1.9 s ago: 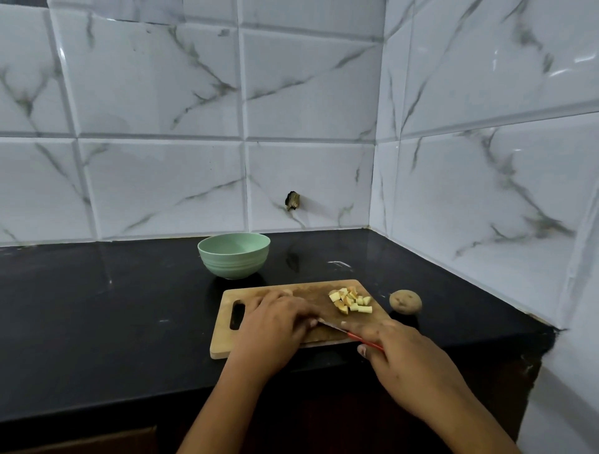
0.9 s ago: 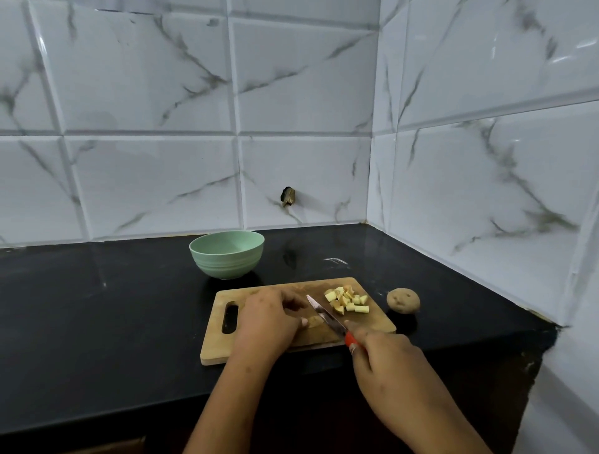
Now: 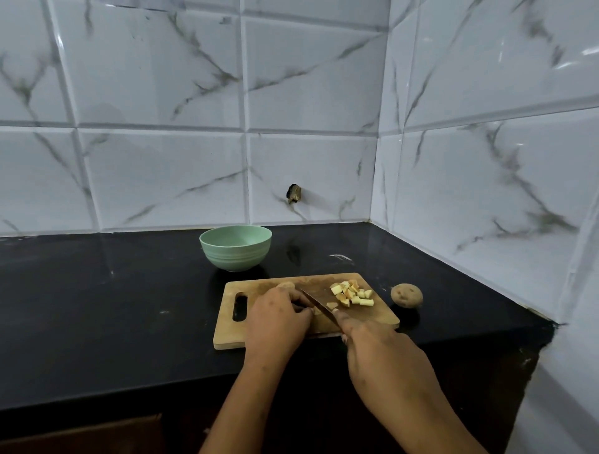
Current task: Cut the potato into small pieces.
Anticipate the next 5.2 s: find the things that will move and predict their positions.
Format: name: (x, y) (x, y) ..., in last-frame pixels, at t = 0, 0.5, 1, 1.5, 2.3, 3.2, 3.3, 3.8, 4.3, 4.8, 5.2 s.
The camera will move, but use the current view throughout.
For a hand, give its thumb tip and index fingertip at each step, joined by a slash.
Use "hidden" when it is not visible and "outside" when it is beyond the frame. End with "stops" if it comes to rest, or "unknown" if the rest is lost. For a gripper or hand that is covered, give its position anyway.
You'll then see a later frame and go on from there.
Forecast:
red-handled knife: (326, 313) (316, 307) (352, 303) (341, 308) (308, 302) (312, 322) (314, 321) (301, 294) (305, 307) (309, 320) (323, 317)
cut potato piece: (314, 311) (313, 310) (312, 289) (291, 295) (297, 305) (300, 303) (299, 302) (292, 301) (289, 301) (297, 302) (307, 298)
left hand: (311, 300)/(314, 296) (310, 301)/(311, 301) (310, 285)/(319, 279) (295, 289)/(298, 278) (297, 298)/(302, 295) (296, 297)/(298, 285) (294, 297)/(299, 287) (291, 298)/(297, 287) (290, 298)/(299, 290) (295, 293)/(289, 282) (274, 279)/(285, 264)
right hand: (350, 324)/(331, 283) (344, 341)/(323, 289) (366, 310)/(351, 291) (354, 309)/(341, 288) (316, 320)/(309, 287) (327, 360)/(321, 347) (328, 358)/(322, 339) (313, 321)/(305, 286) (310, 315)/(301, 305) (321, 337)/(317, 327) (330, 318)/(320, 305)

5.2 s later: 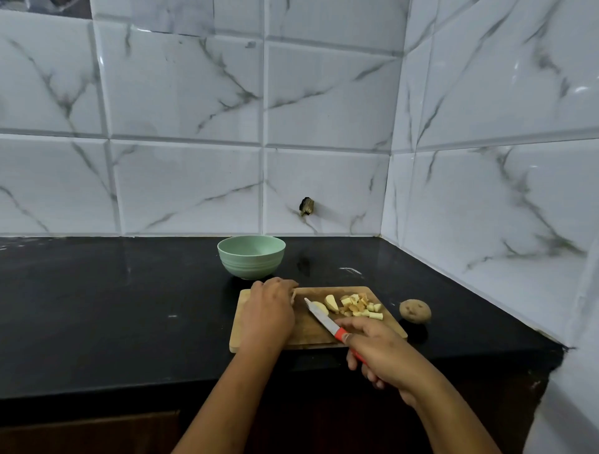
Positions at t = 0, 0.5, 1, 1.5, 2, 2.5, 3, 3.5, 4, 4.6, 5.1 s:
red-handled knife: (333, 328) (355, 334) (362, 322) (340, 323) (336, 322) (333, 323) (330, 323) (357, 296) (359, 286) (346, 327) (338, 321)
cut potato piece: (319, 308) (318, 313) (321, 314) (323, 318) (321, 318) (319, 319) (318, 315) (321, 316) (324, 317) (323, 319) (320, 320)
left hand: (287, 289)/(298, 275) (306, 307)/(331, 299) (333, 314)/(320, 298) (328, 319)/(321, 309) (326, 315)/(318, 308) (327, 317)/(317, 311) (321, 311)/(311, 304) (321, 310)/(312, 304) (314, 305)/(328, 298) (326, 317)/(321, 317) (320, 321)/(319, 316)
right hand: (341, 328)/(331, 316) (366, 333)/(354, 327) (373, 325)/(364, 316) (346, 324)/(337, 310) (347, 322)/(334, 300) (345, 340)/(329, 308) (350, 349)/(330, 304) (366, 310)/(360, 285) (368, 305)/(362, 279) (358, 327)/(345, 304) (355, 335)/(342, 296)

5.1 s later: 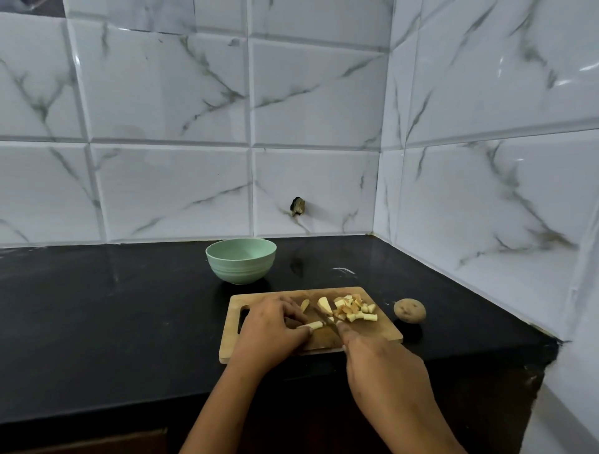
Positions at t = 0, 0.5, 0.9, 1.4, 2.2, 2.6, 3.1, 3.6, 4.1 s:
red-handled knife: (331, 326) (324, 334) (320, 336) (317, 335) (368, 321) (368, 351) (357, 323) (371, 334) (366, 338)
cut potato piece: (313, 326) (311, 326) (305, 326) (303, 326) (323, 305) (316, 308) (282, 283) (307, 286) (314, 294)
left hand: (313, 325)/(312, 321) (309, 325)/(307, 324) (307, 325)/(304, 320) (303, 324)/(303, 325) (324, 299)/(339, 291) (323, 307)/(321, 301) (287, 280)/(286, 273) (307, 278)/(317, 278) (294, 292)/(312, 295)
right hand: (350, 340)/(335, 299) (340, 340)/(325, 306) (336, 336)/(321, 304) (331, 338)/(318, 305) (382, 332)/(372, 309) (380, 351)/(359, 329) (369, 326)/(354, 307) (387, 333)/(370, 323) (378, 337)/(359, 322)

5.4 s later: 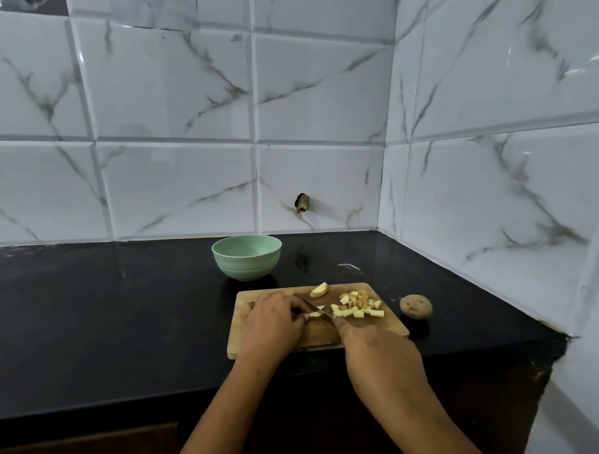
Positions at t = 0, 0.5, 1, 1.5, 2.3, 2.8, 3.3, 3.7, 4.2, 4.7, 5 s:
red-handled knife: (327, 317) (326, 327) (334, 318) (355, 296) (369, 333) (357, 305) (350, 322) (353, 319) (359, 324) (337, 320) (329, 316)
cut potato piece: (319, 290) (319, 290) (319, 290) (319, 290) (321, 287) (317, 291) (313, 302) (323, 316) stops
left hand: (307, 305)/(309, 302) (308, 304)/(307, 304) (309, 304)/(303, 306) (316, 301)/(326, 293) (320, 279)/(328, 278) (313, 288)/(312, 284) (321, 295)/(313, 293) (321, 310)/(325, 305) (311, 300)/(314, 297) (324, 310)/(316, 300) (324, 310)/(318, 302)
right hand: (359, 340)/(333, 293) (346, 341)/(331, 300) (352, 324)/(337, 294) (366, 306)/(356, 288) (379, 332)/(362, 311) (371, 302)/(360, 299) (360, 318)/(348, 307) (361, 319)/(349, 304) (368, 325)/(355, 304) (348, 323)/(336, 296) (341, 319)/(329, 290)

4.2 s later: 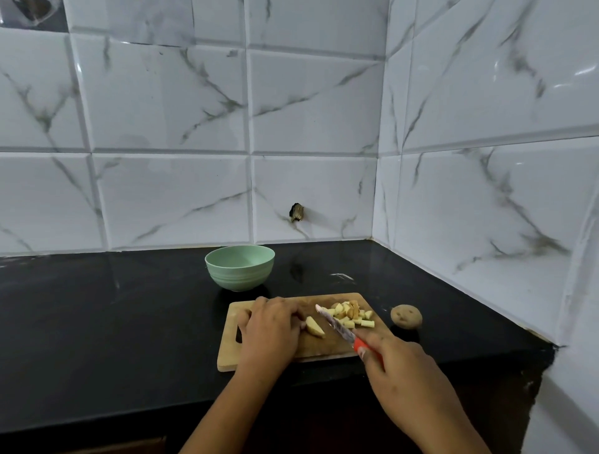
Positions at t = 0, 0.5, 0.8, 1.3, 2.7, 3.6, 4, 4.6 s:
red-handled knife: (347, 335) (326, 331) (319, 327) (328, 340) (345, 347) (321, 339) (346, 324) (343, 331)
cut potato piece: (314, 327) (313, 329) (314, 329) (309, 324) (319, 332) (310, 333) (311, 311) (298, 317)
left hand: (302, 311)/(305, 308) (314, 321)/(307, 311) (315, 321)/(309, 313) (313, 321)/(305, 311) (319, 328)/(311, 328) (311, 329)/(311, 327) (313, 314)/(322, 308) (288, 305)/(300, 309)
right hand: (356, 336)/(344, 315) (337, 334)/(326, 307) (330, 331)/(319, 301) (346, 354)/(330, 316) (357, 347)/(348, 312) (335, 346)/(323, 311) (357, 330)/(347, 304) (353, 330)/(343, 315)

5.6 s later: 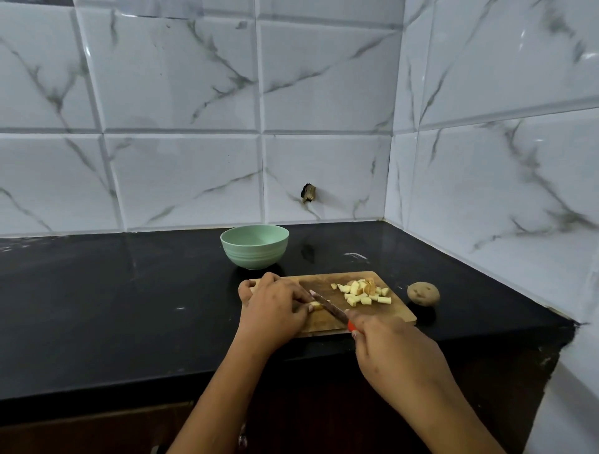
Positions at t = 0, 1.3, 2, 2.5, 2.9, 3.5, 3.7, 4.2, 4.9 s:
red-handled knife: (338, 314) (351, 318) (351, 307) (339, 298) (321, 302) (312, 295) (310, 294) (308, 301) (341, 277)
cut potato piece: (314, 305) (313, 301) (296, 284) (310, 296) (309, 300) (306, 301) (308, 301) (312, 299) (323, 310)
left hand: (309, 300)/(313, 298) (312, 295)/(309, 294) (300, 280)/(298, 270) (309, 290)/(309, 283) (309, 291)/(303, 283) (306, 292)/(303, 285) (304, 292)/(306, 290) (298, 289)/(304, 291) (318, 299)/(309, 280)
right hand: (353, 319)/(339, 285) (368, 314)/(352, 307) (359, 305)/(348, 290) (349, 304)/(344, 271) (332, 314)/(329, 275) (325, 308)/(319, 277) (323, 315)/(315, 276) (325, 323)/(314, 287) (351, 282)/(340, 266)

